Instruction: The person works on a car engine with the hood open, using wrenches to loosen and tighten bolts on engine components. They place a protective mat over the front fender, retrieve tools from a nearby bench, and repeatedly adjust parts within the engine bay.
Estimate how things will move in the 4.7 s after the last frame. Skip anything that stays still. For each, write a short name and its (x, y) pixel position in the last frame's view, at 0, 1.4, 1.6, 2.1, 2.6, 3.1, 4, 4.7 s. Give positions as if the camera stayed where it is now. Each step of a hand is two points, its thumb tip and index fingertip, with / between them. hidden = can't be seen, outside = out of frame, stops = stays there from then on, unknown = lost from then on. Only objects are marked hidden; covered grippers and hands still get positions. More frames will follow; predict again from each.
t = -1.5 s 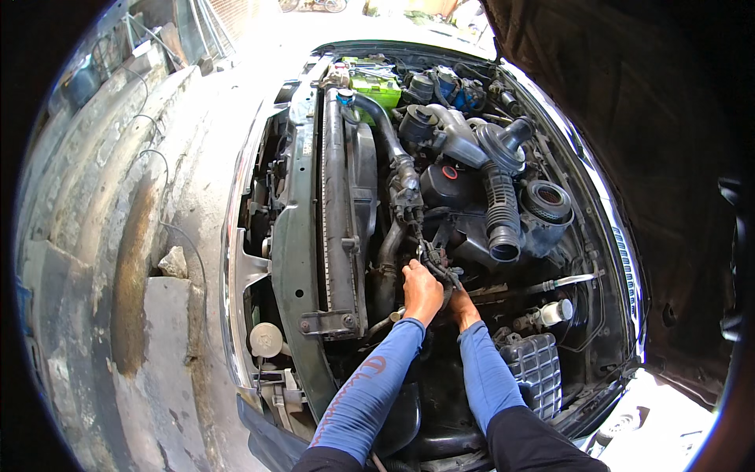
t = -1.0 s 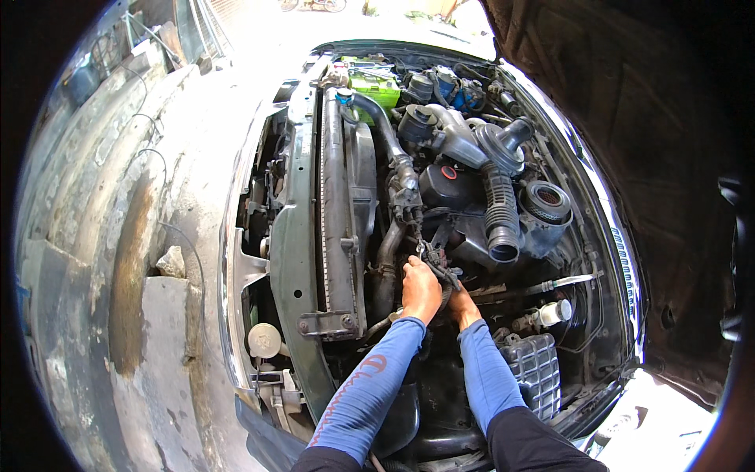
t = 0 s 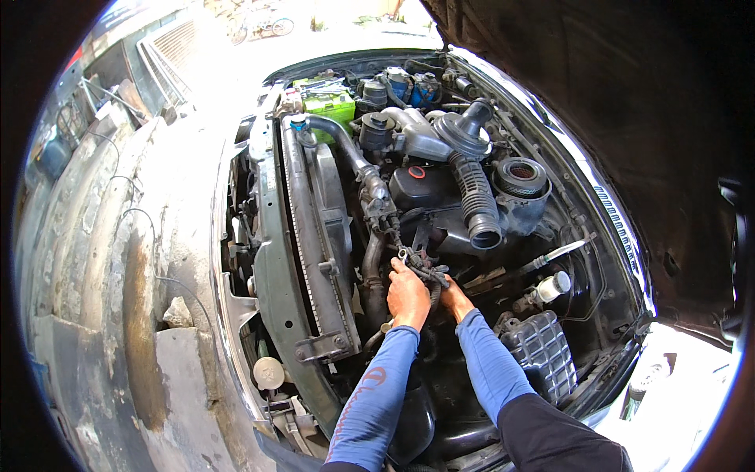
small combination wrench: (402, 260) (393, 263) (400, 263) (399, 265) (395, 265) (387, 266) (381, 248) (380, 229)
left hand: (413, 282)/(389, 261) (408, 282)/(392, 268) (409, 281)/(395, 271) (407, 281)/(397, 276) (403, 278)/(395, 275) (399, 277)/(392, 272) (392, 257)/(395, 259) (387, 239)/(377, 236)
right hand: (421, 280)/(414, 278) (418, 284)/(408, 277) (419, 285)/(410, 276) (426, 284)/(416, 283) (424, 278)/(414, 281) (422, 283)/(416, 282) (425, 278)/(418, 277) (438, 292)/(437, 292)

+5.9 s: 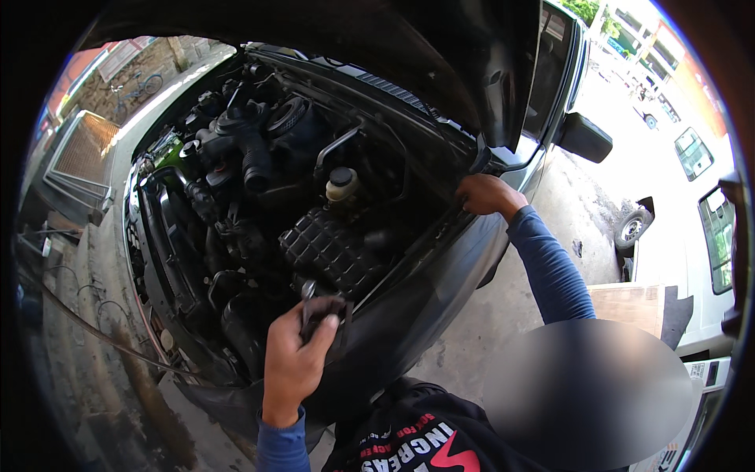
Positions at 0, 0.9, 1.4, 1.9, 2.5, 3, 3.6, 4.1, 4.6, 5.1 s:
small combination wrench: (308, 302) (394, 235) (293, 287) (283, 272) (255, 296) (256, 295) (232, 293) (243, 272) (211, 286) (215, 291)
left hand: (329, 321)/(333, 309) (400, 241)/(392, 248) (283, 270)/(314, 268) (222, 288)/(234, 289) (240, 284)/(263, 282) (245, 282)/(263, 284) (226, 283)/(243, 285) (245, 283)/(244, 282) (216, 291)/(216, 295) (215, 289)/(218, 293)
right hand: (469, 206)/(459, 201) (454, 196)/(448, 187) (303, 301)/(300, 301) (291, 286)/(296, 283) (265, 306)/(267, 310) (267, 304)/(266, 301) (268, 315)/(277, 313) (239, 251)/(228, 244) (229, 243)/(224, 240) (254, 248)/(249, 241)

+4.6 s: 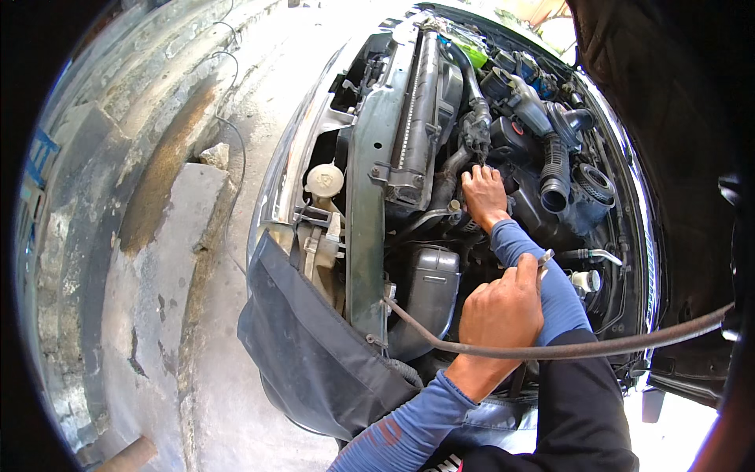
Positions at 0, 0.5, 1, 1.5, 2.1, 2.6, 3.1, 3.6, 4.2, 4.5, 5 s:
small combination wrench: (540, 264) (513, 257) (514, 286) (469, 265) (443, 241) (464, 249) (547, 372) (236, 469) (154, 362) (84, 319) hidden
left hand: (540, 277)/(529, 275) (523, 261)/(507, 260) (522, 288)/(509, 293) (475, 265)/(459, 263) (449, 241)/(432, 247) (474, 243)/(449, 246) (551, 380)/(537, 371) outside/(238, 469) (147, 346)/(155, 346) (82, 317)/(85, 316) (90, 189)/(94, 187)
right hand: (471, 190)/(470, 181) (555, 269)/(558, 259) (603, 366)/(609, 356) (610, 360)/(611, 358) (596, 366)/(596, 361) (592, 368)/(593, 360) (610, 358)/(613, 350) outside/(326, 459) (213, 359)/(214, 346) (158, 275)/(163, 265) (133, 221)/(142, 221)

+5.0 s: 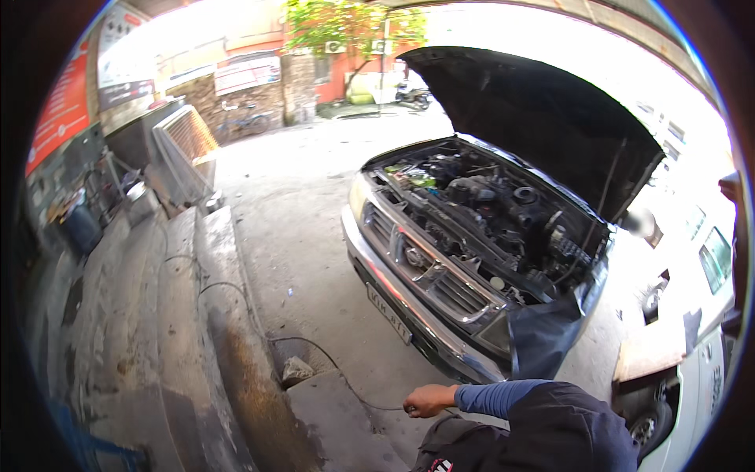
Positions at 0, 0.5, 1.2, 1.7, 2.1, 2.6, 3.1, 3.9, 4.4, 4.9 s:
large combination wrench: hidden hidden (415, 172) (415, 172) (415, 172) (417, 180) (419, 170) (419, 141) (394, 180) (403, 180)
left hand: (248, 456)/(246, 451) (292, 361)/(291, 356) (389, 218)/(388, 215) (374, 180)/(373, 180) (386, 161)/(382, 155) stops
right hand: (413, 418)/(414, 415) (460, 410)/(462, 406) (430, 255)/(430, 255) (422, 193)/(421, 196) (424, 174)/(427, 178) (424, 177)/(428, 181) (430, 168)/(429, 171) (436, 144)/(428, 142) (394, 179)/(386, 184) (401, 182)/(399, 185)

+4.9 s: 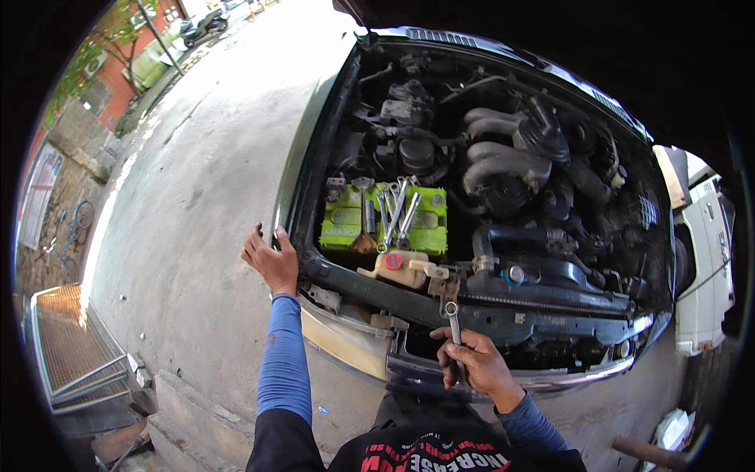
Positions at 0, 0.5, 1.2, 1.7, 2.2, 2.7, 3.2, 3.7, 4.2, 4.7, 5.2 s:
large combination wrench: (458, 345) (421, 202) (413, 206) (413, 207) (415, 208) (464, 213) (491, 342) (537, 420) (566, 447) (637, 409) (662, 388)
long offset box-end wrench: hidden hidden hidden (392, 199) (370, 179) (441, 207) (462, 341) (550, 438) (572, 436) (637, 402) (659, 381)
left hand: (277, 230)/(256, 226) (279, 234)/(258, 227) (382, 188)/(391, 183) (380, 183)/(386, 173) (347, 146)/(351, 140) (359, 184)/(369, 180) (462, 298)/(463, 313) (552, 411)/(543, 419) (586, 427)/(573, 438) (647, 396)/(636, 407) (667, 370)/(660, 380)
right hand: (447, 343)/(433, 335) (418, 212)/(421, 214) (399, 220)/(410, 221) (391, 223)/(407, 225) (394, 221)/(410, 227) (448, 224)/(448, 227) (463, 355)/(466, 350) (538, 446)/(546, 433) outside unknown

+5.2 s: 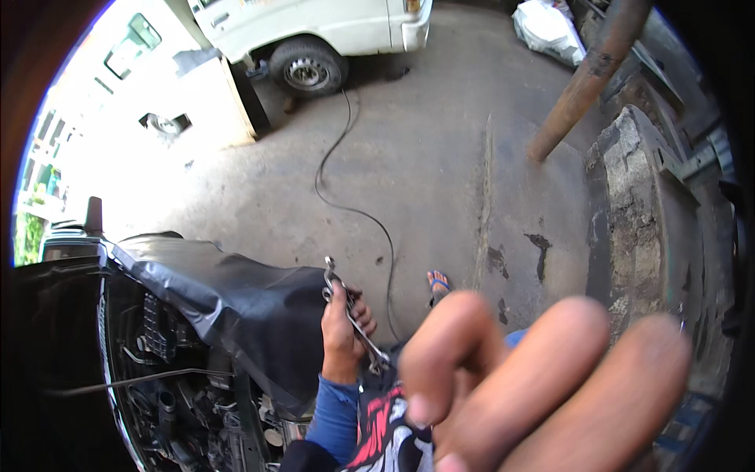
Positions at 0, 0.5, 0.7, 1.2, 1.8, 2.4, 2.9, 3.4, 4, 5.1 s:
small combination wrench: hidden hidden hidden hidden (135, 309) (152, 361) (164, 375) (166, 366) (175, 361) (190, 364)
large combination wrench: (357, 330) (327, 224) (275, 188) (173, 227) (141, 301) (155, 352) (163, 364) (165, 365) (178, 371) (193, 376)
long offset box-end wrench: (350, 314) (314, 211) (268, 181) (166, 235) (138, 317) (155, 365) (163, 373) (169, 366) (160, 372) (215, 384)
left hand: (332, 286)/(355, 297) (300, 185)/(323, 194) (256, 164)/(273, 168) (157, 235)/(159, 230) (132, 321)/(130, 328) (152, 378)/(148, 377) (161, 386)/(169, 388) (168, 397)/(170, 385) (178, 402)/(185, 395) (197, 406)/(202, 399)
right hand: outside (277, 89)/(279, 89) (263, 144)/(267, 141) (173, 213)/(171, 213) (135, 292)/(144, 294) (143, 337)/(141, 344) (154, 353)/(161, 347) (157, 349)/(163, 340) (154, 357)/(154, 356) (206, 379)/(212, 380)

